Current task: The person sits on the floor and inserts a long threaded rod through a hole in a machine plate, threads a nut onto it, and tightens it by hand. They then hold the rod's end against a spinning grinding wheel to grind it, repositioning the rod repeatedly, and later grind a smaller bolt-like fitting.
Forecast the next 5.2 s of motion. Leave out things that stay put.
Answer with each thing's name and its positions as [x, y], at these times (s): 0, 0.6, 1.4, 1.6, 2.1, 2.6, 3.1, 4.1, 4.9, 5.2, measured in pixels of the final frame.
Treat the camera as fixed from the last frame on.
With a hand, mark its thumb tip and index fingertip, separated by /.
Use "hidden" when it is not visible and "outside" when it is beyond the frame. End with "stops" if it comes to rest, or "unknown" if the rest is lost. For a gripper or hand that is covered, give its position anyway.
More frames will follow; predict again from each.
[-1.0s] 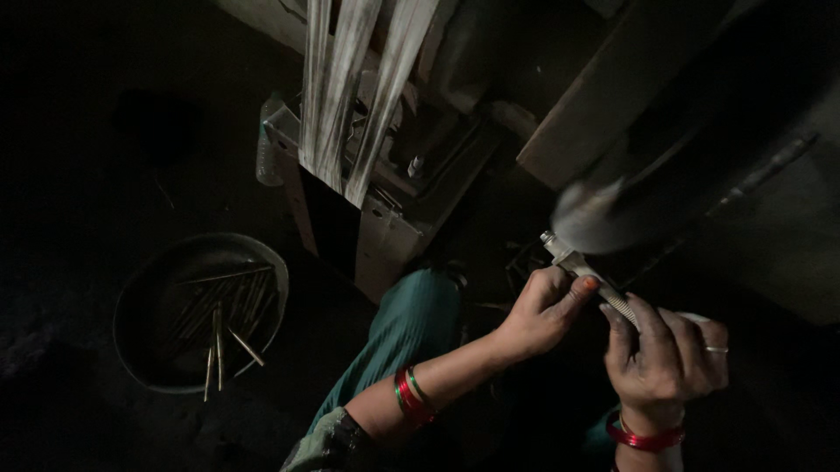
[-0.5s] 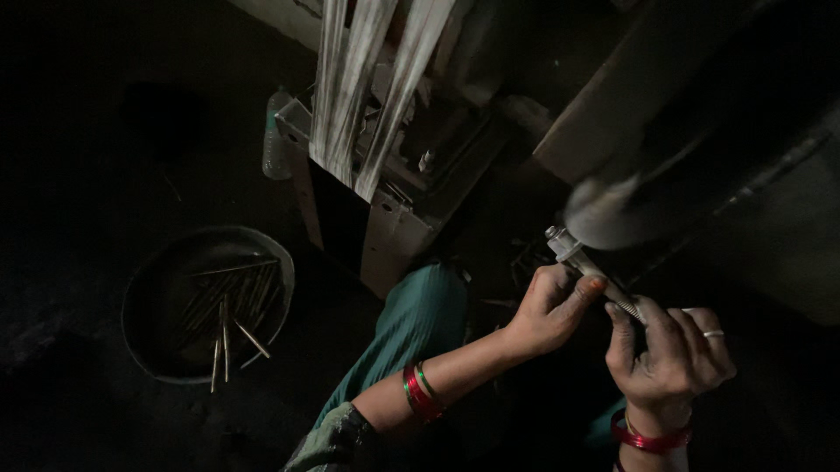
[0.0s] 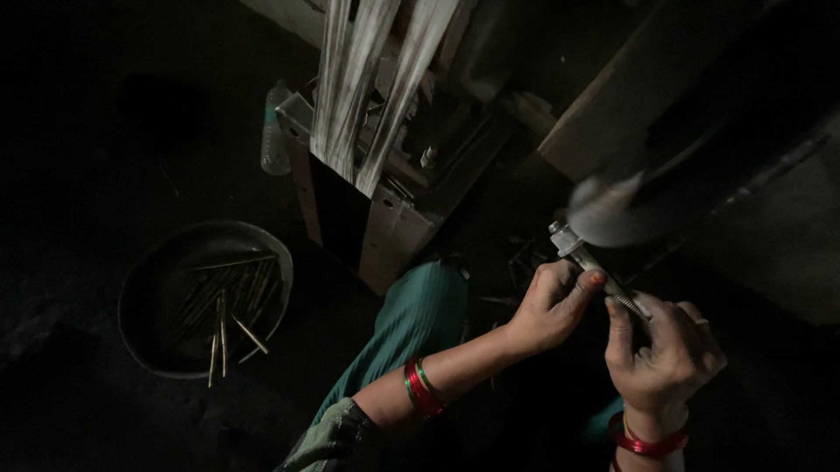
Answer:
left hand: [600, 273]/[604, 291] [611, 280]/[616, 305] [606, 275]/[627, 290] [602, 275]/[621, 292] [602, 269]/[619, 288] [602, 271]/[614, 283] [600, 271]/[618, 283] [597, 263]/[610, 275] [597, 266]/[616, 276] [598, 272]/[622, 280]
right hand: [617, 296]/[636, 302] [636, 301]/[659, 304] [627, 310]/[656, 293] [623, 304]/[653, 292] [625, 299]/[645, 300] [621, 291]/[644, 293] [615, 295]/[644, 303] [607, 293]/[633, 299] [615, 298]/[636, 297] [622, 303]/[645, 306]

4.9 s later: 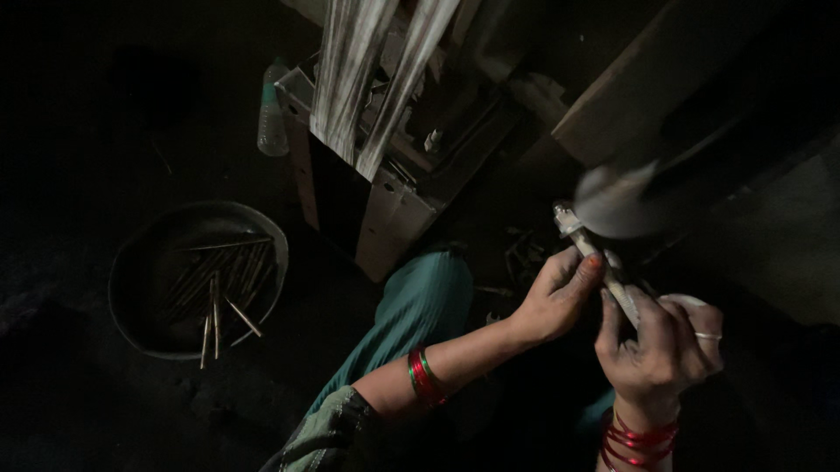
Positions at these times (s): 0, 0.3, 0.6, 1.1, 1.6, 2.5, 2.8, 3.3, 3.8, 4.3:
threaded metal rod with hex nut fitting: [600, 266] [602, 266] [570, 262] [551, 262] [550, 258] [551, 262] stops
left hand: [595, 258]/[614, 270] [597, 265]/[619, 273] [567, 250]/[575, 269] [546, 239]/[556, 271] [549, 236]/[552, 267] [565, 249]/[555, 273] [569, 247]/[557, 272] [572, 252]/[557, 275] stops
right hand: [613, 291]/[633, 291] [619, 296]/[642, 300] [572, 306]/[587, 291] [528, 314]/[544, 298] [523, 311]/[539, 290] [538, 312]/[534, 296] [536, 309]/[534, 292] [533, 315]/[532, 291] [533, 318]/[537, 292] [536, 308]/[532, 295]

